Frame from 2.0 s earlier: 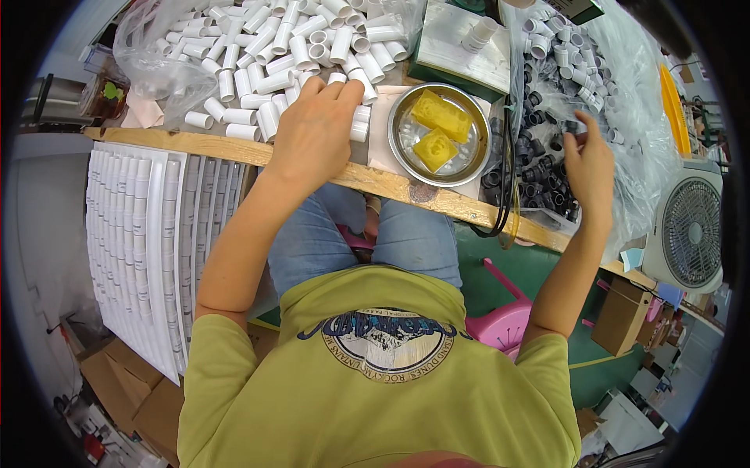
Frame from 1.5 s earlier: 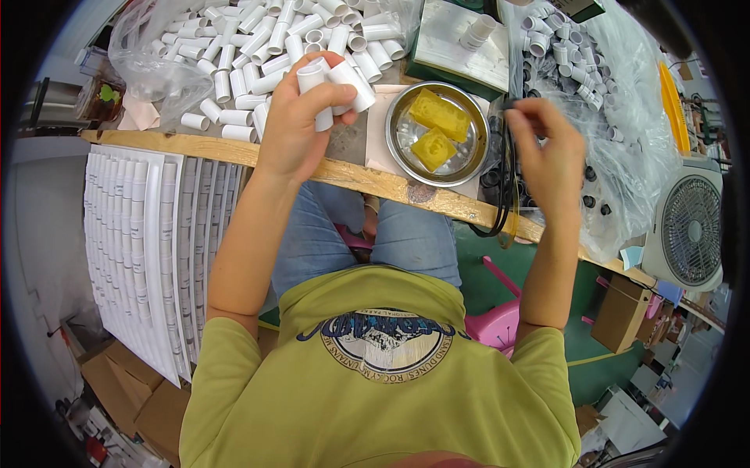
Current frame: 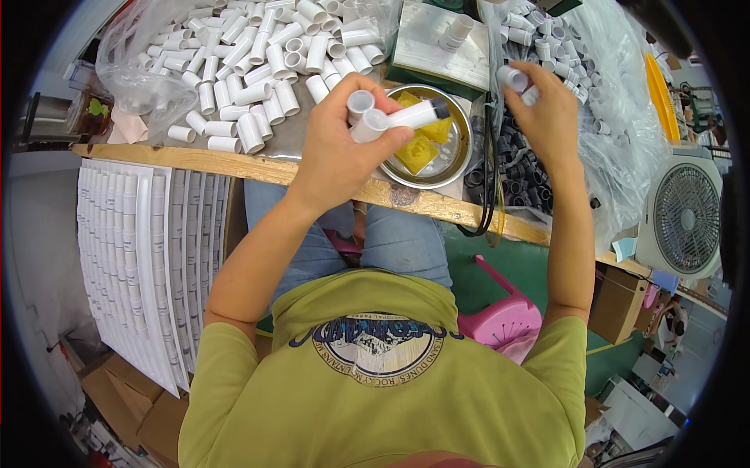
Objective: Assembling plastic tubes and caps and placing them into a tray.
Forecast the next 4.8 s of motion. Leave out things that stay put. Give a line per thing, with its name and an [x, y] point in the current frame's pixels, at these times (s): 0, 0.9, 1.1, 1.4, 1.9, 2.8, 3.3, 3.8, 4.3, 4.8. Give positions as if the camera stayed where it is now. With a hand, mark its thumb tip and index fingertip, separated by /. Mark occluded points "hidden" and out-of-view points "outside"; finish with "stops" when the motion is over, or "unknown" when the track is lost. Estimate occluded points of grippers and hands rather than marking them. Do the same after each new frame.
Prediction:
pair of assembled white tubes: [364, 116] [434, 11] [397, 30] [379, 149] [369, 248] [109, 322] hidden hidden hidden hidden
assembled white tube: [457, 33] [454, 24] [470, 45] [423, 170] [421, 265] hidden hidden hidden hidden hidden
white plastic tube: [410, 117] [441, 47] [447, 34] stops
white plastic tube: hidden hidden hidden hidden hidden hidden hidden hidden [316, 52] [395, 137]
black plastic insert: hidden hidden hidden hidden hidden hidden [557, 109] [466, 141] [420, 144] [456, 126]
short white cap: [531, 95] [505, 72] [498, 67] [469, 168] [469, 263] hidden hidden [508, 168] [495, 166] [480, 164]
left hand: [410, 132]/[389, 111] [433, 23]/outside [415, 57]/[405, 34] [413, 198]/[406, 157] [405, 303]/[405, 272] [116, 322]/[103, 314] [122, 317]/[106, 303] [102, 307]/[85, 302] [337, 92]/[318, 79] [376, 155]/[386, 125]
right hand: [513, 88]/[523, 67] [443, 49]/[455, 30] [459, 67]/[463, 47] [429, 165]/[425, 150] [416, 293]/[423, 268] [534, 121]/[535, 111] [561, 120]/[562, 108] [476, 149]/[476, 137] [432, 154]/[430, 146] [477, 132]/[453, 126]

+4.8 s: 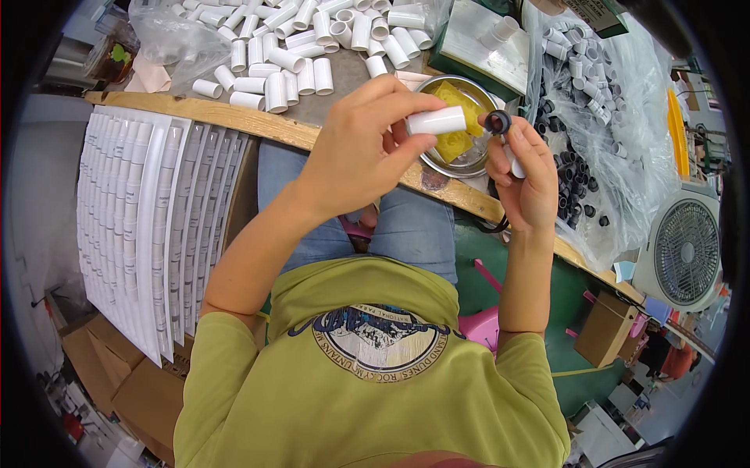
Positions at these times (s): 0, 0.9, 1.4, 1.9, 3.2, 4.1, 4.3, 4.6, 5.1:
white plastic tube: [498, 34] [498, 34] [498, 34] [537, 43] [366, 70] [408, 142] [420, 161] [418, 137] [425, 132]
white plastic tube: [436, 122] [462, 128] [468, 181] [502, 32] [507, 35] stops
white plastic tube: hidden hidden hidden hidden hidden [434, 136] [450, 151] [454, 148] [458, 143]
black plastic insert: hidden hidden hidden hidden hidden [461, 137] [477, 150] [482, 146] [485, 142]
short white cap: [514, 161] [541, 157] [500, 207] hidden hidden hidden hidden hidden hidden
left hand: [418, 135]/[434, 107] [450, 146]/[472, 119] [450, 185]/[482, 169] [502, 45]/[504, 2] [364, 66]/[356, 41] [420, 146]/[434, 118] [439, 160]/[456, 131] [454, 164]/[465, 140] [458, 157]/[466, 136]
right hand: [516, 131]/[494, 121] [547, 159]/[507, 80] [494, 207]/[459, 120] [518, 53]/[531, 27] [533, 152]/[540, 143] [473, 132]/[466, 124] [487, 146]/[479, 132] [537, 125]/[548, 97] [577, 79]/[585, 70]

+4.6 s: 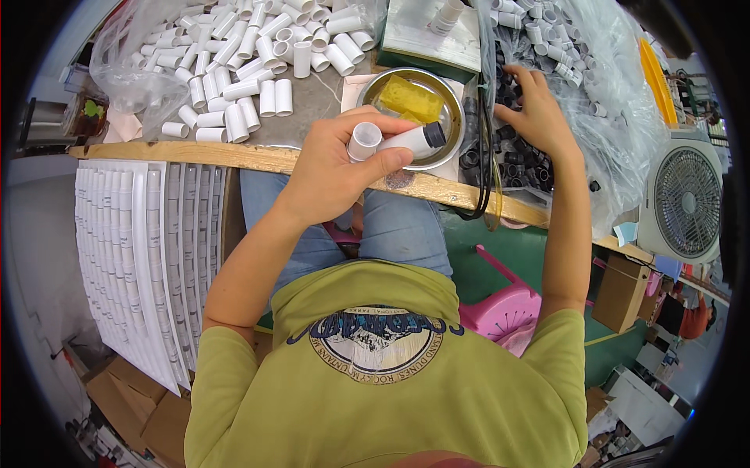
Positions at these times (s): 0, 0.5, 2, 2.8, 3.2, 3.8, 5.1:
white plastic tube: [363, 140] [374, 134] [348, 123] [373, 118] [377, 121] [368, 126] [364, 124]
white plastic tube: [404, 143] [410, 137] [391, 120] [415, 119] [416, 123] [405, 128] [407, 127]
black plastic insert: [434, 135] [437, 130] [399, 116] [421, 116] [424, 120] [420, 123] [431, 113]
left hand: [407, 159]/[415, 133] [410, 151]/[417, 128] [389, 133]/[392, 115] [403, 132]/[405, 114] [406, 135]/[410, 118] [400, 142]/[405, 123] [401, 142]/[403, 116]
right hand: [501, 100]/[507, 69] [536, 44]/[543, 33] [561, 27]/[560, 19] [554, 20]/[558, 19] [553, 50]/[560, 60] [551, 55]/[553, 63] [541, 97]/[544, 68]

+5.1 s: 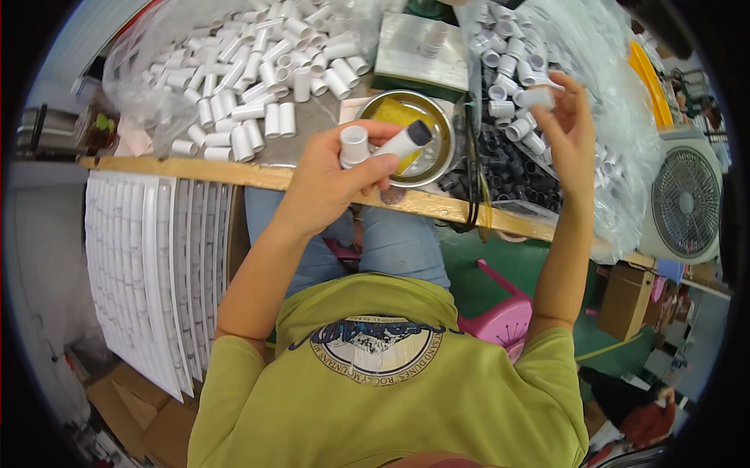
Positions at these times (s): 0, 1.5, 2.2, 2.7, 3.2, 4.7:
white plastic tube: [354, 146] [357, 188] [335, 175] [319, 166] [324, 159] hidden
white plastic tube: [432, 41] [376, 163] [345, 151] [322, 143] [348, 138] hidden
white plastic tube: [396, 147] [428, 39] stops
white plastic tube: hidden hidden hidden [347, 139] [380, 158] [412, 25]
left hand: [391, 161]/[393, 137] [361, 185]/[358, 150] [324, 93]/[323, 78] [337, 157]/[330, 130] [380, 174]/[371, 146] [420, 40]/[393, 8]
right hand: [527, 110]/[529, 82] [435, 189]/[442, 154] [499, 146]/[509, 131] [393, 142]/[407, 137] [499, 124]/[497, 99] [490, 84]/[469, 65]

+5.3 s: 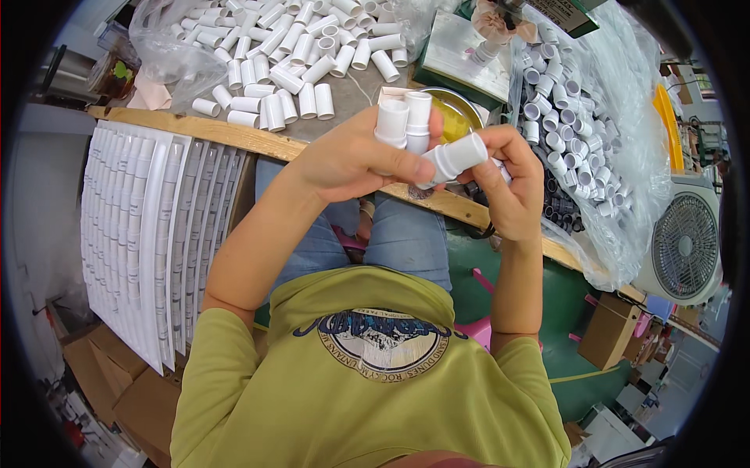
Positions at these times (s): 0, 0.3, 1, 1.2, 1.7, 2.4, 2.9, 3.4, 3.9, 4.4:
white plastic tube: [391, 123] [385, 150] [95, 301] [81, 301] hidden hidden hidden hidden hidden hidden
white plastic tube: [417, 121] [407, 139] [93, 287] [83, 290] hidden hidden hidden hidden hidden hidden
white plastic tube: [455, 158] [445, 183] hidden hidden hidden hidden hidden hidden hidden hidden
white plastic tube: hidden hidden hidden hidden hidden hidden hidden [361, 95] [395, 126] [370, 137]
black plastic insert: hidden hidden hidden hidden hidden hidden [487, 149] [444, 140] [447, 137] [427, 115]
short white cap: [500, 172] [494, 193] hidden hidden hidden hidden [517, 176] [473, 149] [446, 177] [437, 153]
left hand: [429, 162]/[448, 132] [427, 198]/[432, 158] [106, 286]/[93, 284] [90, 298]/[82, 298] [103, 296]/[89, 286] [169, 190]/[155, 170] [346, 106]/[333, 84] [338, 101]/[346, 87] [377, 130]/[391, 112] [377, 157]/[378, 121]
right hand: [470, 163]/[464, 123] [461, 178]/[452, 154] [554, 167]/[561, 164] [553, 166]/[558, 158] [555, 166]/[564, 156] [564, 147]/[568, 137] [492, 162]/[499, 147] [443, 146]/[452, 130] [478, 139]/[434, 116] [441, 118]/[429, 105]

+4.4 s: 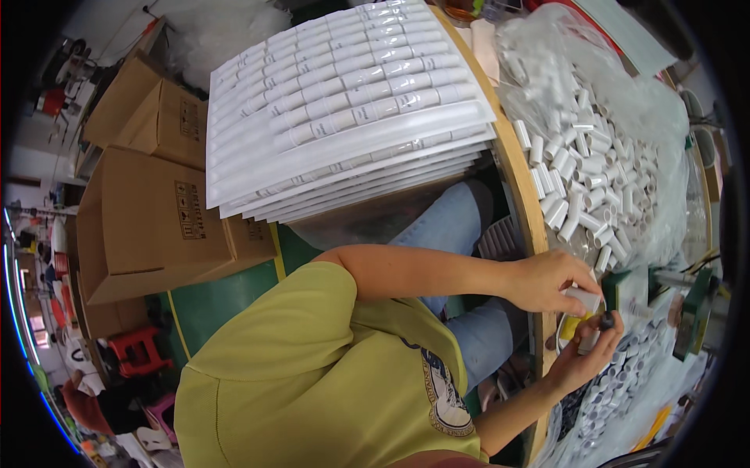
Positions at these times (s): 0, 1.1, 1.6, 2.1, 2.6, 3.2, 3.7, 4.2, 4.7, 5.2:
white plastic tube: hidden hidden hidden hidden [569, 354] [551, 363] [574, 227] [580, 241] [582, 266] [572, 308]
white plastic tube: [581, 300] [525, 318] [566, 312] [611, 308] [644, 303] stops
white plastic tube: hidden hidden hidden hidden hidden hidden [574, 231] [585, 247] [584, 278] [574, 311]
black plastic insert: [606, 321] [550, 318] hidden hidden hidden hidden hidden hidden hidden hidden
short white cap: [588, 340] [564, 323] hidden hidden hidden hidden hidden hidden hidden hidden
left hand: [573, 312]/[589, 295] [536, 318]/[523, 334] [570, 333]/[573, 313] [627, 312]/[631, 304] [558, 358]/[558, 358] [528, 375]/[533, 371] [563, 236]/[571, 230] [574, 253]/[581, 238] [573, 288]/[584, 275] [565, 315]/[583, 302]
right hand: [610, 331]/[610, 316] [569, 316]/[567, 304] [562, 333]/[581, 307] [634, 317]/[639, 316] [572, 364]/[588, 343] [549, 379]/[558, 367] [586, 389]/[591, 385] [584, 374]/[588, 371] [586, 346]/[593, 343] [581, 337]/[587, 331]

